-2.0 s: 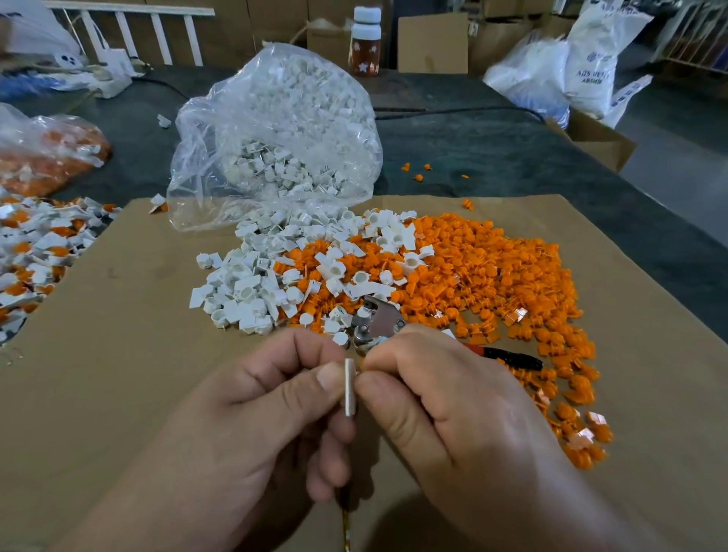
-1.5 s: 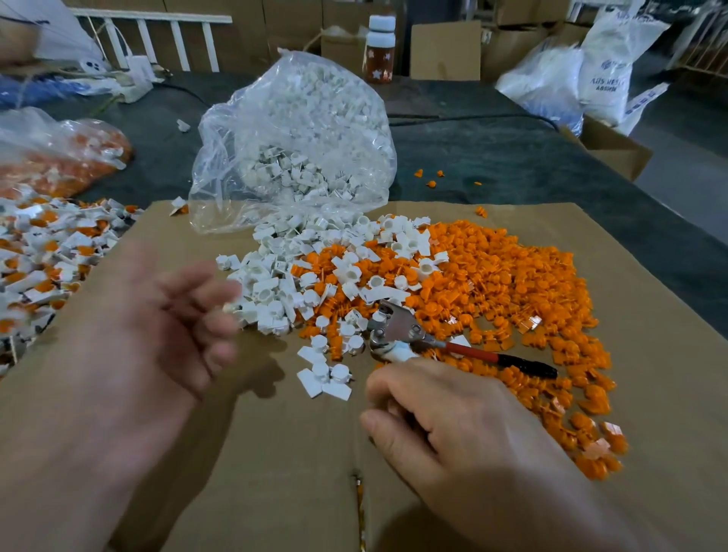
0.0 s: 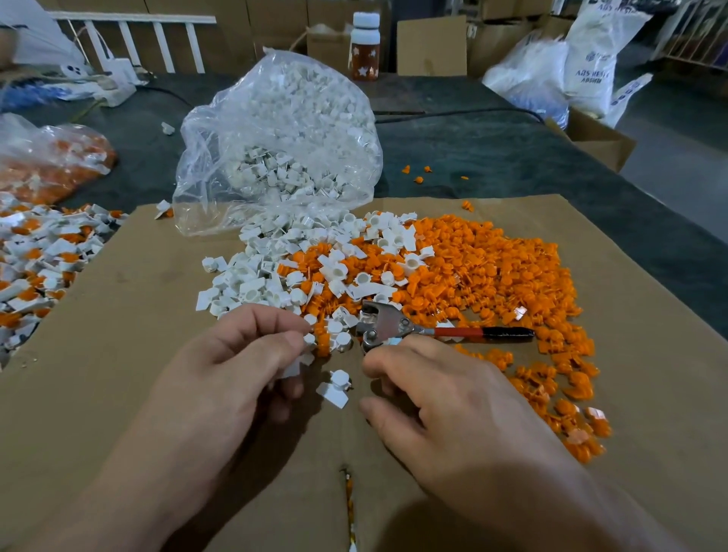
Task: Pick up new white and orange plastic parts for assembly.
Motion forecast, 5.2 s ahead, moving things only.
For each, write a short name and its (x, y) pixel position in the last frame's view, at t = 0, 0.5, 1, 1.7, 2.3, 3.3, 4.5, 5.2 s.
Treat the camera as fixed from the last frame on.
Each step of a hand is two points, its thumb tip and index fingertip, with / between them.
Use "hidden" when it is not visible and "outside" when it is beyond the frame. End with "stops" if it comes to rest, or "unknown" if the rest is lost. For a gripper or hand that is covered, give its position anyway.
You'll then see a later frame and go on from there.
white plastic part with tab: (292, 365) hidden hidden hidden hidden (324, 353) (338, 374) (335, 360)
small orange plastic part: hidden hidden hidden (364, 359) (361, 360) (389, 337) (368, 371) (355, 370)
left hand: (299, 347)/(310, 334) (326, 366)/(328, 362) (360, 382)/(364, 362) (341, 386)/(348, 364) (359, 372)/(352, 344) (325, 375)/(331, 326) (345, 393)/(331, 345) (347, 397)/(349, 360)
right hand: (349, 398)/(344, 366) (339, 410)/(334, 384) (358, 391)/(345, 331) (360, 381)/(356, 357) (363, 377)/(336, 328) (390, 350)/(366, 314) (362, 390)/(356, 368) (357, 381)/(338, 355)

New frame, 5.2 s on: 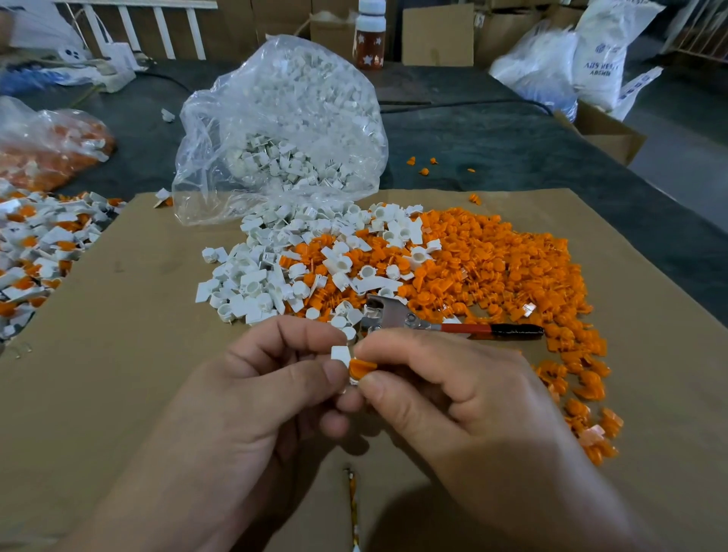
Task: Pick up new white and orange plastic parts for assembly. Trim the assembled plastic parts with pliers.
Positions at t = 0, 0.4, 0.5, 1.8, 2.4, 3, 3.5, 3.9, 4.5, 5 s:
red-handled metal pliers: (409, 321) (409, 321) (409, 321) (409, 321) (418, 340) (444, 300) (400, 351) (399, 357) (405, 367) (400, 364)
white plastic part with tab: (341, 357) (342, 366) (344, 364) (358, 387) (290, 319) (289, 317) (290, 315) (292, 321) (309, 331) (293, 322)
small orange plastic part: (362, 368) (364, 374) (365, 372) (379, 401) (305, 324) (301, 323) (305, 322) (308, 332) (323, 344) (306, 336)
left hand: (353, 396)/(355, 357) (360, 398)/(369, 372) (361, 394)/(366, 360) (392, 421)/(372, 402) (306, 356)/(304, 327) (304, 355)/(302, 328) (319, 367)/(298, 329) (310, 348)/(300, 331) (307, 344)/(305, 328) (286, 345)/(294, 327)
right hand: (363, 379)/(344, 352) (364, 383)/(352, 365) (364, 380)/(353, 366) (376, 384)/(361, 370) (439, 386)/(440, 295) (465, 331)/(458, 289) (415, 381)/(406, 321) (411, 393)/(396, 334) (415, 398)/(412, 369) (397, 392)/(414, 363)

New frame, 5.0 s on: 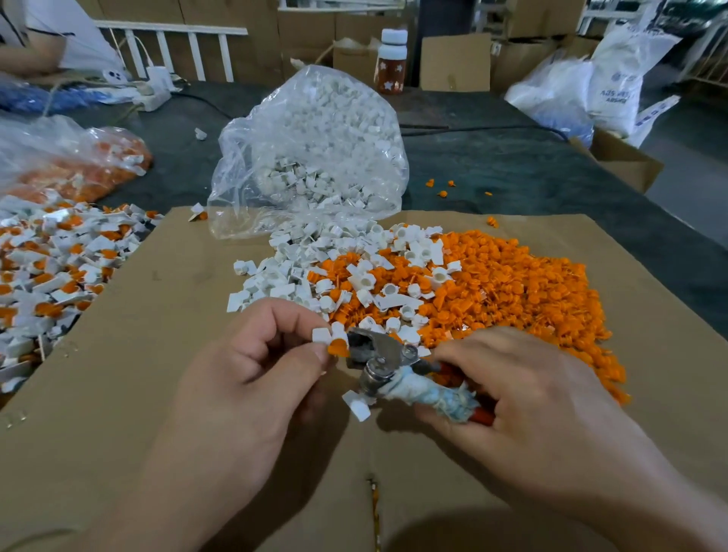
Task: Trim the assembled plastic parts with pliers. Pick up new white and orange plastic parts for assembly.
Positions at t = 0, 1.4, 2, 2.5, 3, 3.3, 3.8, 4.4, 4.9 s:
red-handled metal pliers: (423, 380) (441, 348) stops
white plastic part with tab: (357, 405) (357, 405) (357, 405) (357, 405) (357, 405) (373, 416) (379, 423) (384, 389) (382, 394)

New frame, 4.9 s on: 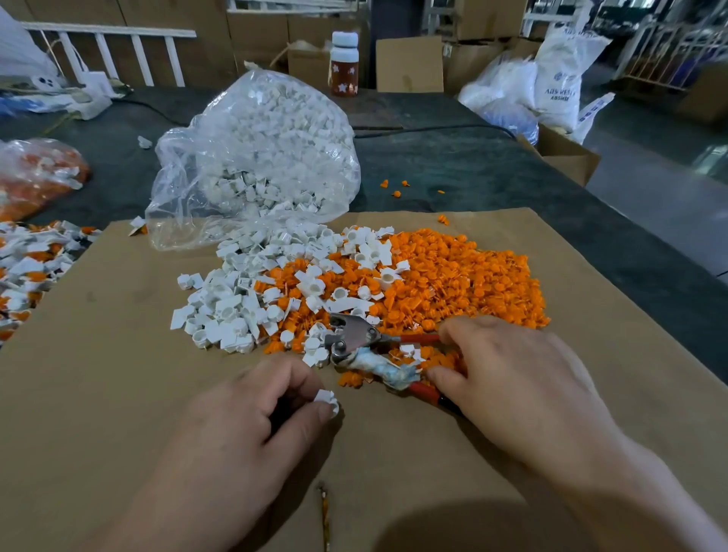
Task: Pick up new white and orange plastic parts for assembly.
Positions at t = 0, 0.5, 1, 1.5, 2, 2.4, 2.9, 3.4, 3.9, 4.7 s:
white plastic part with tab: (326, 401) (326, 402) (324, 403) (327, 402) (328, 404) (328, 402) (320, 379) (321, 376) (315, 376) (323, 388)
small orange plastic part: hidden hidden (448, 321) (420, 327) (416, 336) (393, 350) (359, 371) (345, 383) (332, 384) (341, 391)
left hand: (334, 413)/(325, 389) (328, 421)/(325, 394) (336, 407)/(325, 396) (335, 397)/(324, 394) (338, 399)/(325, 391) (338, 394)/(325, 383) (328, 398)/(306, 397) (315, 386)/(309, 398) (322, 400)/(316, 381) (343, 412)/(333, 391)
right hand: (419, 351)/(430, 336) (428, 339)/(422, 334) (447, 302)/(434, 286) (436, 350)/(399, 303) (424, 343)/(405, 303) (419, 323)/(400, 306) (352, 391)/(341, 353) (335, 408)/(329, 357) (338, 393)/(325, 377) (344, 397)/(323, 365)

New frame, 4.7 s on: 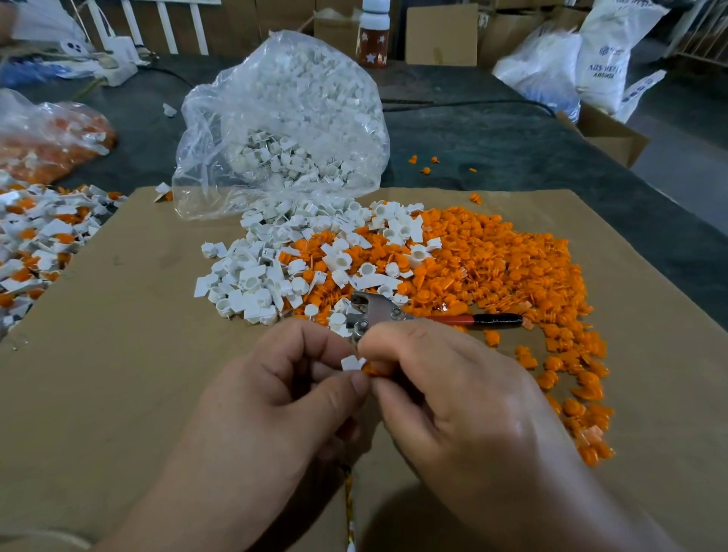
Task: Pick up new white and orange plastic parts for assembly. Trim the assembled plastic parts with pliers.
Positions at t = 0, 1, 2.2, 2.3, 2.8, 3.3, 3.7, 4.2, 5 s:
red-handled metal pliers: (392, 314) (392, 314) (416, 335) (422, 321) (397, 341) (395, 347) (393, 348) (397, 358) (411, 329)
white plastic part with tab: (353, 364) (356, 374) (302, 321) (302, 321) (287, 308) (287, 308) (297, 312) (301, 316) (312, 345)
small orange plastic part: (372, 369) (376, 395) (318, 327) (318, 328) (302, 316) (304, 316) (313, 319) (317, 326) (328, 349)
left hand: (374, 390)/(363, 368) (368, 404)/(367, 378) (313, 350)/(310, 339) (314, 355)/(309, 341) (298, 345)/(291, 328) (304, 336)/(293, 317) (301, 330)/(295, 318) (301, 330)/(295, 322) (316, 370)/(318, 357)
right hand: (374, 375)/(354, 340) (376, 379)/(357, 354) (426, 362)/(423, 305) (438, 352)/(433, 309) (422, 380)/(409, 320) (421, 387)/(402, 326) (414, 389)/(395, 326) (415, 397)/(408, 364) (407, 362)/(433, 313)

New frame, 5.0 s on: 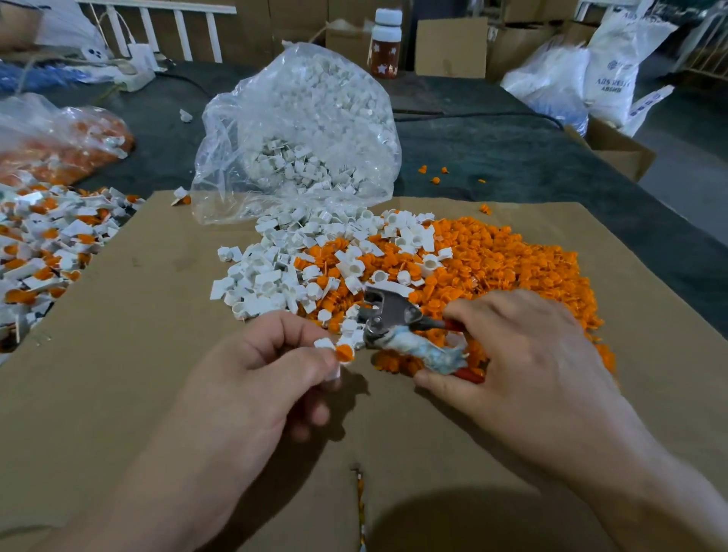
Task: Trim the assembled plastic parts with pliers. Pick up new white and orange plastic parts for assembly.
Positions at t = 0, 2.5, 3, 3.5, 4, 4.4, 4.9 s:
red-handled metal pliers: (423, 337) (426, 313) stops
white plastic part with tab: (329, 349) (362, 386) hidden hidden hidden hidden hidden
small orange plastic part: (344, 354) (375, 390) hidden hidden hidden hidden hidden
white plastic part with tab: hidden (310, 343) (310, 343) (311, 366) (321, 379) (320, 366) hidden
left hand: (333, 374)/(333, 361) (367, 396)/(366, 401) (227, 271)/(254, 281) (321, 392)/(331, 351) (344, 402)/(344, 370) (342, 367)/(342, 351) unknown
right hand: (420, 369)/(444, 322) (387, 381)/(398, 398) (391, 394)/(412, 406) (406, 369)/(410, 355) (379, 385)/(404, 378) (411, 351)/(385, 350) (399, 348)/(377, 349)

